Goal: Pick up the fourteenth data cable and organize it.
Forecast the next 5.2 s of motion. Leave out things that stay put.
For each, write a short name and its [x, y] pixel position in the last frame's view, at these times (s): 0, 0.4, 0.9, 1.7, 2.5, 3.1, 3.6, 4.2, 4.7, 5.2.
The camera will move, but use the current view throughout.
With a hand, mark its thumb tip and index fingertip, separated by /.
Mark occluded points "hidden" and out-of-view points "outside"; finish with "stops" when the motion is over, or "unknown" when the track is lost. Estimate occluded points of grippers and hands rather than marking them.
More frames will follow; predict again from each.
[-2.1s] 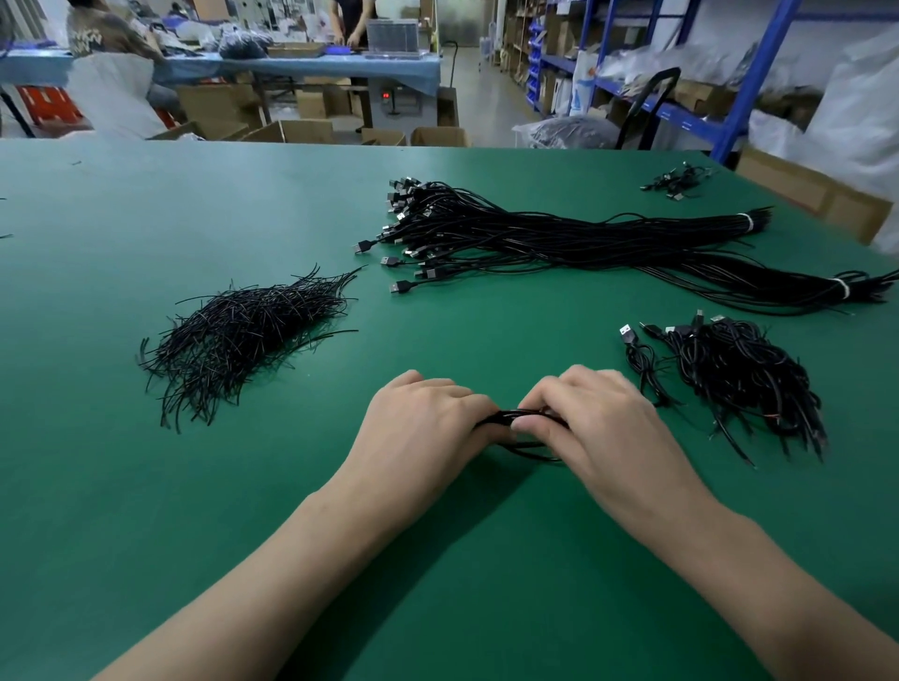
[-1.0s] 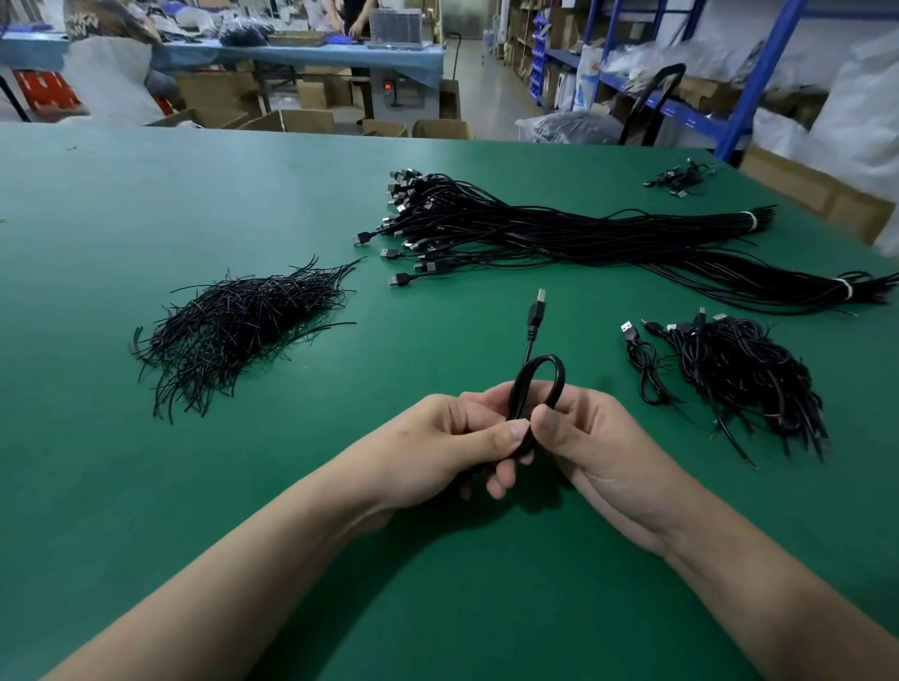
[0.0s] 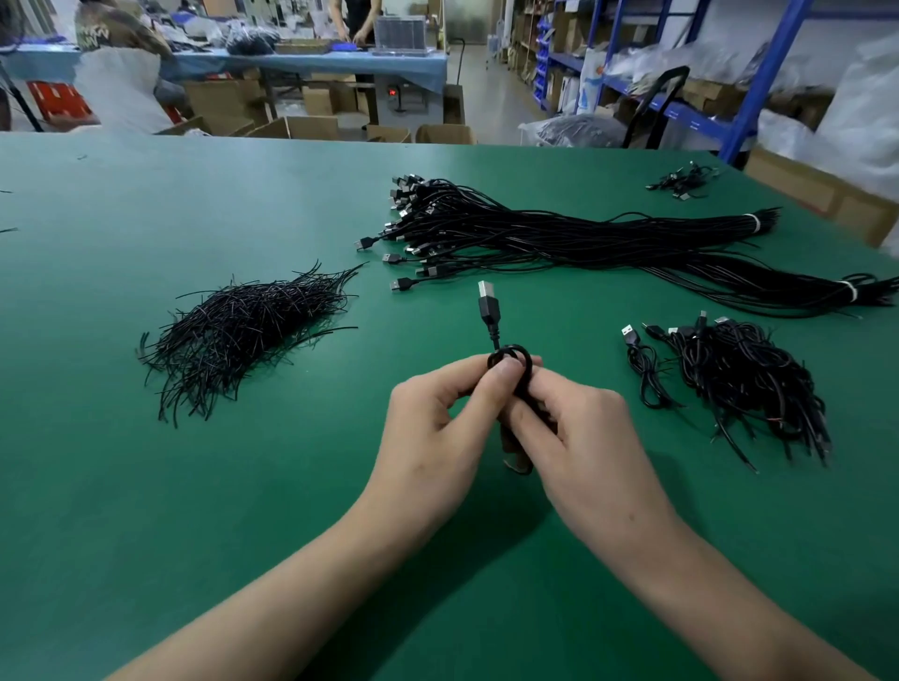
black USB data cable: [514, 393] [523, 430] [507, 424] [509, 426] [514, 421] [540, 411] [542, 412] [545, 397] [547, 387] [537, 391]
black twist tie: hidden hidden hidden hidden hidden hidden hidden [522, 410] [527, 376] [526, 407]
left hand: [509, 365]/[533, 374] [529, 400]/[551, 408] [498, 377]/[498, 425] [502, 369]/[503, 410] [512, 373]/[527, 404] [334, 315]/[335, 317] [361, 269]/[360, 269] [507, 401]/[510, 402] [525, 436]/[520, 379] [516, 410]/[521, 383]
right hand: [500, 386]/[505, 426] [495, 428]/[497, 472] [498, 409]/[492, 447] [507, 397]/[472, 440] [503, 402]/[505, 443] [524, 396]/[525, 432] [523, 395]/[525, 432] [537, 379]/[525, 410] [544, 375]/[526, 419] [528, 385]/[499, 420]

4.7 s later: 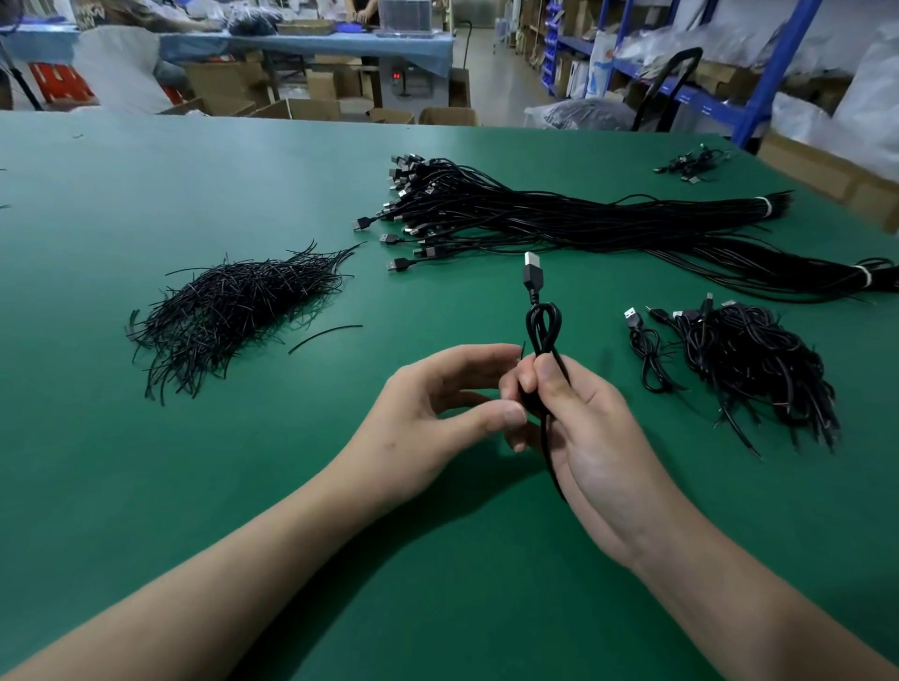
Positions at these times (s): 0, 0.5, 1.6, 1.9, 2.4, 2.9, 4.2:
black USB data cable: [542, 365] [532, 369] [504, 386] [506, 384] [516, 379] [515, 372] [501, 381]
black twist tie: [523, 354] [521, 386] [534, 381] [531, 377] [530, 353] [524, 345] [508, 358]
left hand: [518, 415]/[516, 358] [509, 389]/[516, 361] [507, 388]/[512, 352] [504, 387]/[499, 386] [516, 391]/[527, 374] [501, 364]/[527, 372] [487, 389]/[498, 384]
right hand: [539, 353]/[520, 397] [522, 363]/[492, 400] [498, 403]/[479, 427] [500, 398]/[476, 404] [512, 387]/[483, 385] [502, 384]/[487, 415] [494, 394]/[475, 430]

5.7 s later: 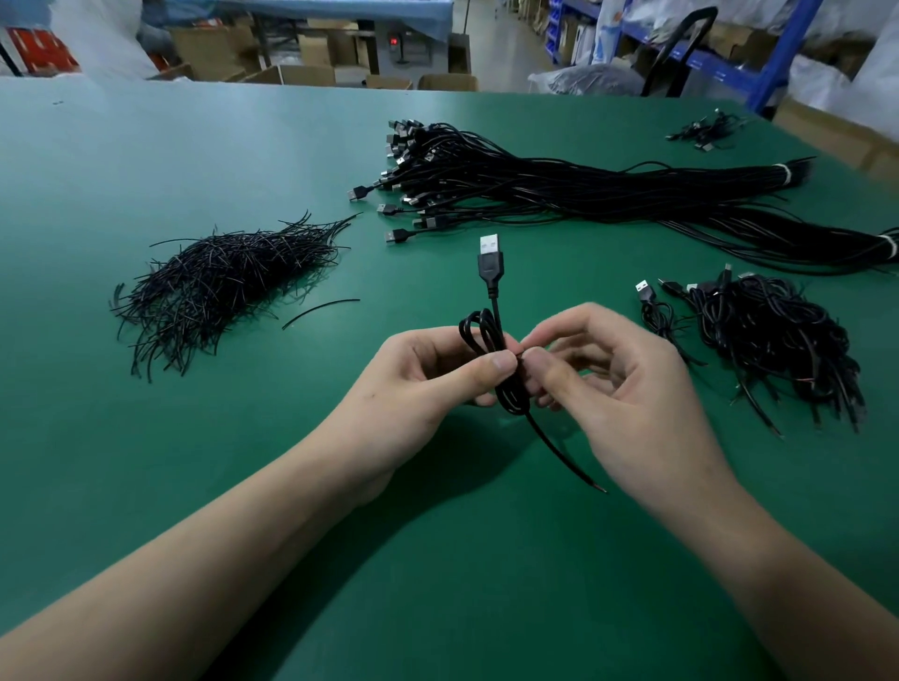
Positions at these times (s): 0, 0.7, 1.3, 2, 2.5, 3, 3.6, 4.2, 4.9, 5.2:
black USB data cable: [501, 362] [509, 376] [509, 383] [513, 383] [508, 368] [511, 369] [516, 363] [519, 369] [516, 361] [513, 365]
black twist tie: [518, 359] [531, 371] [525, 377] [531, 376] [523, 367] [527, 371] [524, 370] [527, 365] [530, 359] [524, 370]
left hand: [508, 360]/[522, 362] [517, 376]/[542, 353] [521, 389]/[536, 356] [521, 383]/[532, 359] [514, 366]/[512, 338] [517, 386]/[523, 344] [513, 377]/[521, 334] [476, 361]/[533, 360] [482, 364]/[522, 346] [513, 378]/[505, 348]
right hand: [525, 355]/[523, 354] [536, 377]/[535, 364] [525, 372]/[510, 389] [533, 380]/[517, 392] [528, 359]/[519, 393] [526, 364]/[525, 392] [527, 379]/[521, 387] [530, 384]/[525, 393] [534, 366]/[536, 382] [530, 372]/[533, 394]

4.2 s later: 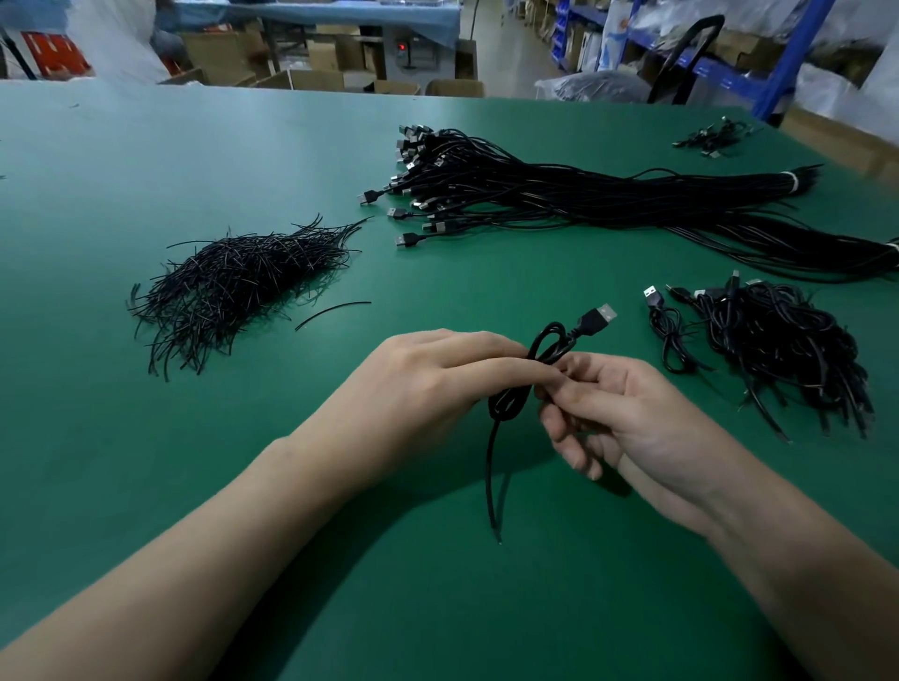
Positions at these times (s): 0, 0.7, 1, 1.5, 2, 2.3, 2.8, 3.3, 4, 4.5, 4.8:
black USB data cable: [530, 372] [527, 364] [524, 367] [538, 371] [560, 365] [530, 371] [566, 393] [545, 389] [561, 361] [537, 376] [559, 369]
left hand: [487, 363]/[544, 363] [494, 367]/[534, 349] [525, 380]/[517, 351] [529, 361]/[548, 343] [519, 345]/[532, 345] [556, 373]/[538, 398] [513, 344]/[551, 352] [547, 354]/[531, 427] [535, 353]/[549, 349] [553, 363]/[541, 389] [549, 359]/[531, 351]
right hand: [541, 387]/[535, 395] [545, 370]/[548, 385] [541, 375]/[544, 396] [550, 379]/[557, 401] [572, 328]/[589, 385] [547, 350]/[568, 399] [550, 365]/[582, 393] [555, 337]/[571, 396] [570, 339]/[581, 385] [556, 341]/[576, 397] [548, 363]/[568, 394]

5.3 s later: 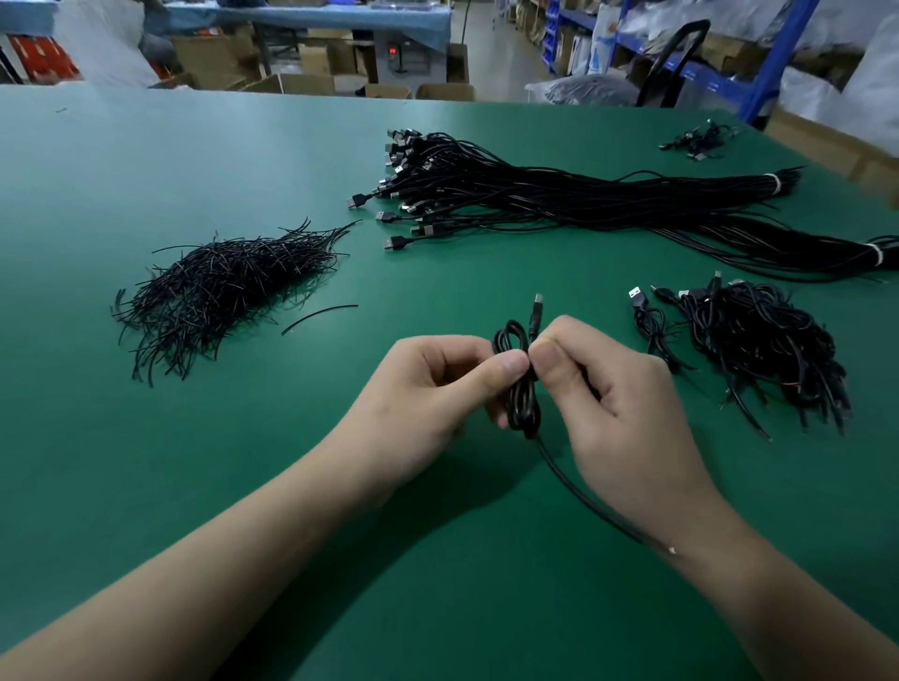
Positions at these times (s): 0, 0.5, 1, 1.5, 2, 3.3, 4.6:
black USB data cable: [518, 376] [534, 357] [517, 368] [535, 347] [512, 374] [484, 358] hidden
black twist tie: [530, 359] [544, 350] [530, 355] [547, 344] [525, 363] [507, 350] hidden
left hand: [522, 350]/[512, 401] [482, 311]/[503, 355] [531, 356]/[518, 392] [477, 304]/[495, 393] [524, 364]/[499, 396] [498, 363]/[488, 369] [494, 381]/[508, 360]
right hand: [537, 338]/[547, 393] [552, 322]/[563, 383] [536, 334]/[546, 391] [554, 326]/[547, 378] [535, 341]/[541, 396] [525, 352]/[512, 379] [624, 316]/[647, 275]

